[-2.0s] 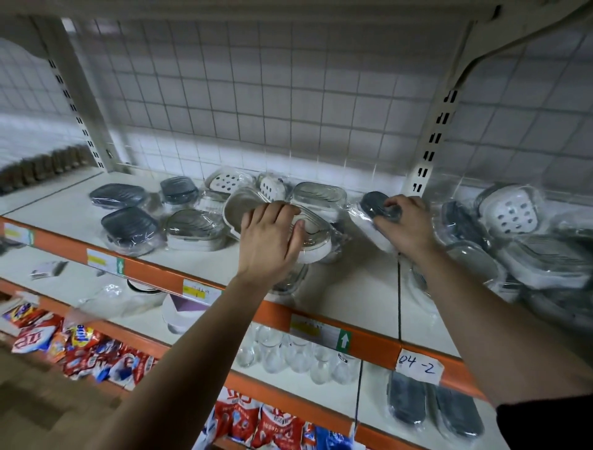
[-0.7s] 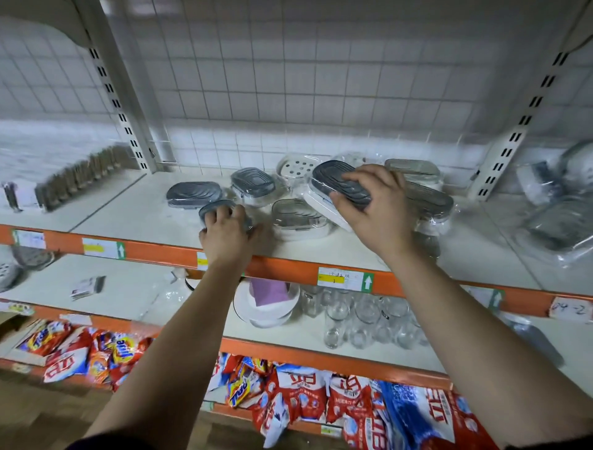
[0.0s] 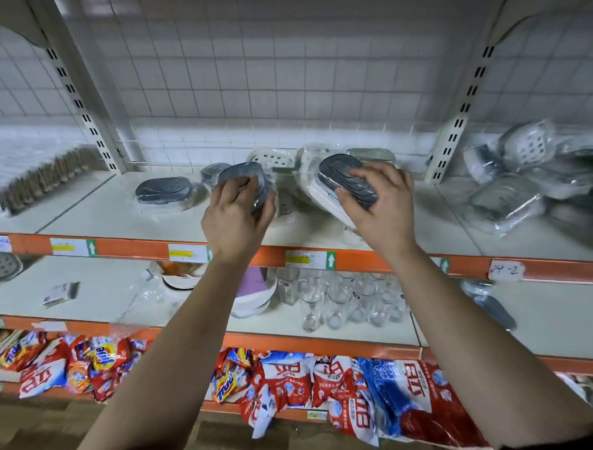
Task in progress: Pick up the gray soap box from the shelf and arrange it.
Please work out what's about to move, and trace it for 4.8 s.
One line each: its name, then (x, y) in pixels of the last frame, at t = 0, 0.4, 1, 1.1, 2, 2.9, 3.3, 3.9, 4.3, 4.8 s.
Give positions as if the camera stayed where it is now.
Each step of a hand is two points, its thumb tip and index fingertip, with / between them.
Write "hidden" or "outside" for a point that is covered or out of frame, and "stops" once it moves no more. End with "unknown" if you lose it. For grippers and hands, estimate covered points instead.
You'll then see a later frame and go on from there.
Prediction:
blue-gray lidded soap box: (341, 186) (555, 244) outside outside (577, 348) (534, 313) (529, 311) outside outside hidden
blue-gray lidded soap box: (245, 186) (389, 208) outside outside (465, 308) (459, 310) stops
left hand: (268, 192)/(255, 182) (405, 217)/(388, 198) outside outside/(590, 366) (489, 320)/(467, 307) (434, 336)/(422, 333) (437, 338)/(424, 333) (483, 355)/(472, 364) (530, 334)/(511, 336) (356, 246)/(346, 248)
right hand: (341, 187)/(350, 175) (491, 227)/(494, 210) outside outside (545, 351)/(548, 345) (502, 305)/(506, 302) (499, 310)/(499, 299) (563, 344)/(550, 335) outside (476, 221)/(460, 216)

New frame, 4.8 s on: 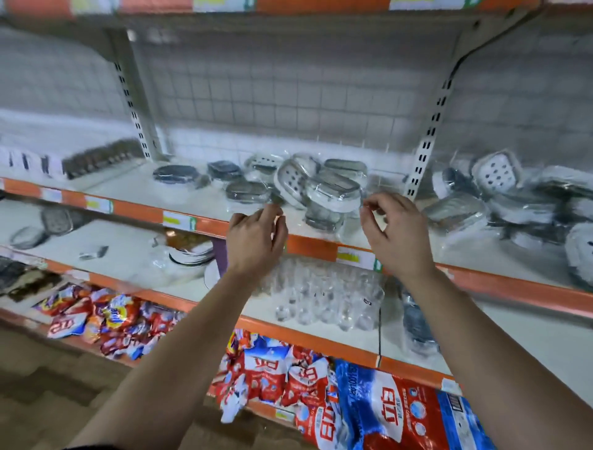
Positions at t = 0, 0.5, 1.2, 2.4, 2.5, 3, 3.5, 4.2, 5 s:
blue-gray lidded soap box: (176, 175) (176, 175) (176, 175) (181, 177) (181, 178) (179, 182) (208, 180) (387, 381) (502, 369)
blue-gray lidded soap box: (224, 173) (224, 173) (218, 168) (215, 157) (214, 156) (197, 155) (244, 186) outside outside
left hand: (277, 218)/(276, 222) (200, 190)/(202, 190) (179, 175)/(181, 176) (162, 179)/(175, 174) (162, 181)/(175, 175) (161, 182)/(176, 174) (189, 190)/(199, 169) (376, 414)/(395, 363) (522, 386)/(506, 352)
right hand: (367, 208)/(365, 207) (256, 176)/(261, 176) (215, 165)/(221, 162) (200, 156)/(216, 150) (198, 155)/(214, 149) (181, 154)/(201, 149) (235, 191)/(258, 185) outside outside

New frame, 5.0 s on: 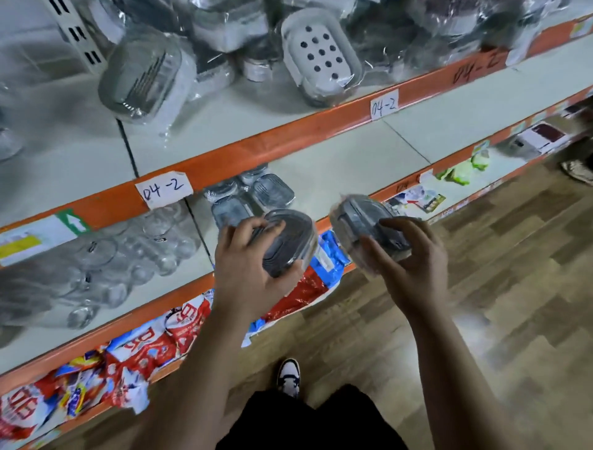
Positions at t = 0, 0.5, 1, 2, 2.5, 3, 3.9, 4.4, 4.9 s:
blue-gray lidded soap box: (286, 241) (273, 231) (228, 208) stops
blue-gray lidded soap box: (369, 232) (332, 217) (306, 200) (273, 183) (273, 191) stops
left hand: (297, 258)/(281, 225) (290, 240)/(268, 233) (249, 212)/(229, 212) (258, 249)/(257, 256) (266, 242)/(263, 251) (258, 207)/(254, 215) outside outside outside
right hand: (367, 237)/(377, 222) (336, 225)/(339, 212) (307, 210)/(313, 199) (270, 193)/(279, 180) (299, 207)/(295, 196) (306, 165)/(299, 156) outside outside outside

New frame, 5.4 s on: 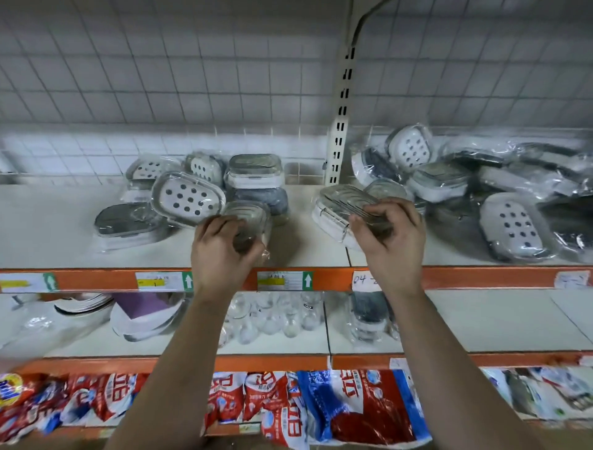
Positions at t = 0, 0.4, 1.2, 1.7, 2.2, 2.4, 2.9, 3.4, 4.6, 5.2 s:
green-gray lidded soap box: (245, 226) (345, 254) (546, 365) (472, 313) (458, 281) (466, 287) stops
green-gray lidded soap box: (349, 213) (453, 258) outside (534, 337) (527, 335) (527, 333) (495, 295) (484, 283) hidden hidden
left hand: (256, 237)/(241, 232) (359, 264)/(337, 255) (564, 378)/(532, 364) (487, 322)/(464, 317) (473, 287)/(453, 283) (477, 305)/(461, 293) (471, 324)/(461, 324) (469, 325)/(461, 326) (575, 313)/(554, 315) (379, 237)/(370, 242)
right hand: (352, 214)/(361, 212) (469, 262)/(470, 255) outside (543, 342)/(541, 335) (535, 340)/(531, 333) (532, 339)/(531, 333) (495, 299)/(498, 295) (488, 297)/(489, 282) outside (420, 235)/(409, 216)

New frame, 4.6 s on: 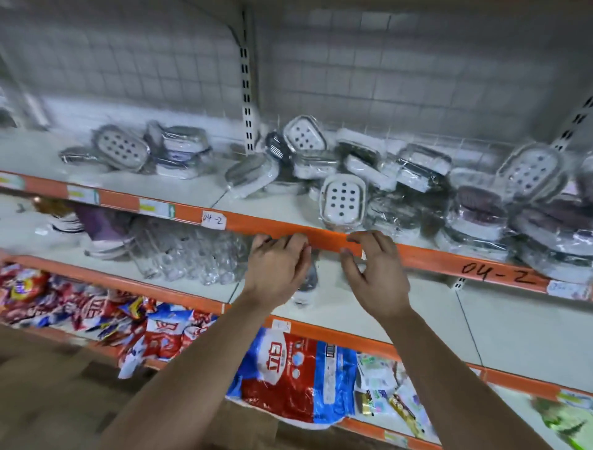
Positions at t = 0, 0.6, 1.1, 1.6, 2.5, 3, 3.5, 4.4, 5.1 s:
green-gray lidded soap box: (251, 174) (251, 174) (245, 175) (237, 176) (236, 168) (234, 172) (243, 163) (436, 312) (424, 344)
green-gray lidded soap box: (185, 139) (185, 139) (185, 139) (185, 139) (191, 139) (184, 137) (190, 139) (352, 300) (373, 322)
left hand: (302, 246)/(298, 251) (209, 181)/(211, 187) (190, 161)/(195, 167) (179, 148)/(184, 143) (187, 145)/(186, 134) (185, 142)/(183, 130) (189, 148)/(190, 137) (362, 319)/(338, 293) (384, 334)/(363, 315)
right hand: (346, 248)/(346, 241) (256, 191)/(255, 177) (241, 180)/(239, 165) (222, 180)/(238, 166) (222, 162)/(234, 161) (221, 164)/(236, 164) (231, 155)/(244, 155) (438, 313)/(440, 308) (423, 343)/(426, 342)

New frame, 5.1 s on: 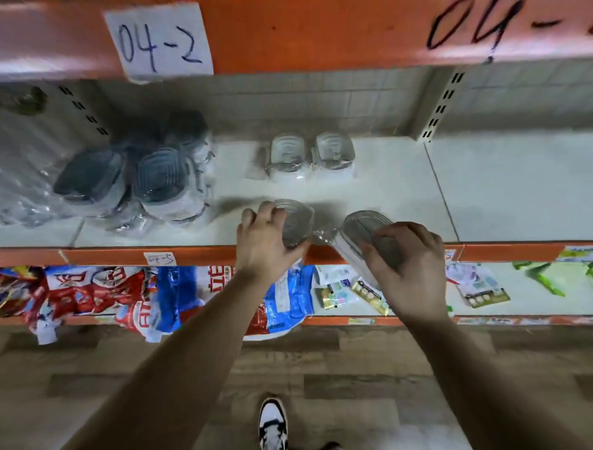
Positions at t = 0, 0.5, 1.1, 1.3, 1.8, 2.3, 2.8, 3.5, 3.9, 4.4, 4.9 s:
green-gray lidded soap box: (369, 243) (378, 232) (346, 195) (341, 187) (341, 187) (341, 187) (341, 187) (341, 187) hidden hidden hidden
green-gray lidded soap box: (291, 224) (294, 190) (285, 194) (285, 194) (285, 194) (285, 194) hidden hidden hidden hidden hidden
left hand: (310, 238)/(280, 215) (304, 194)/(286, 193) (256, 207)/(251, 207) (258, 208)/(253, 206) (250, 230)/(245, 227) (5, 222)/(59, 233) unknown
right hand: (366, 244)/(372, 238) (376, 230)/(381, 226) (335, 191)/(349, 188) (330, 181)/(344, 184) (334, 214)/(340, 207) (204, 198)/(217, 202) unknown

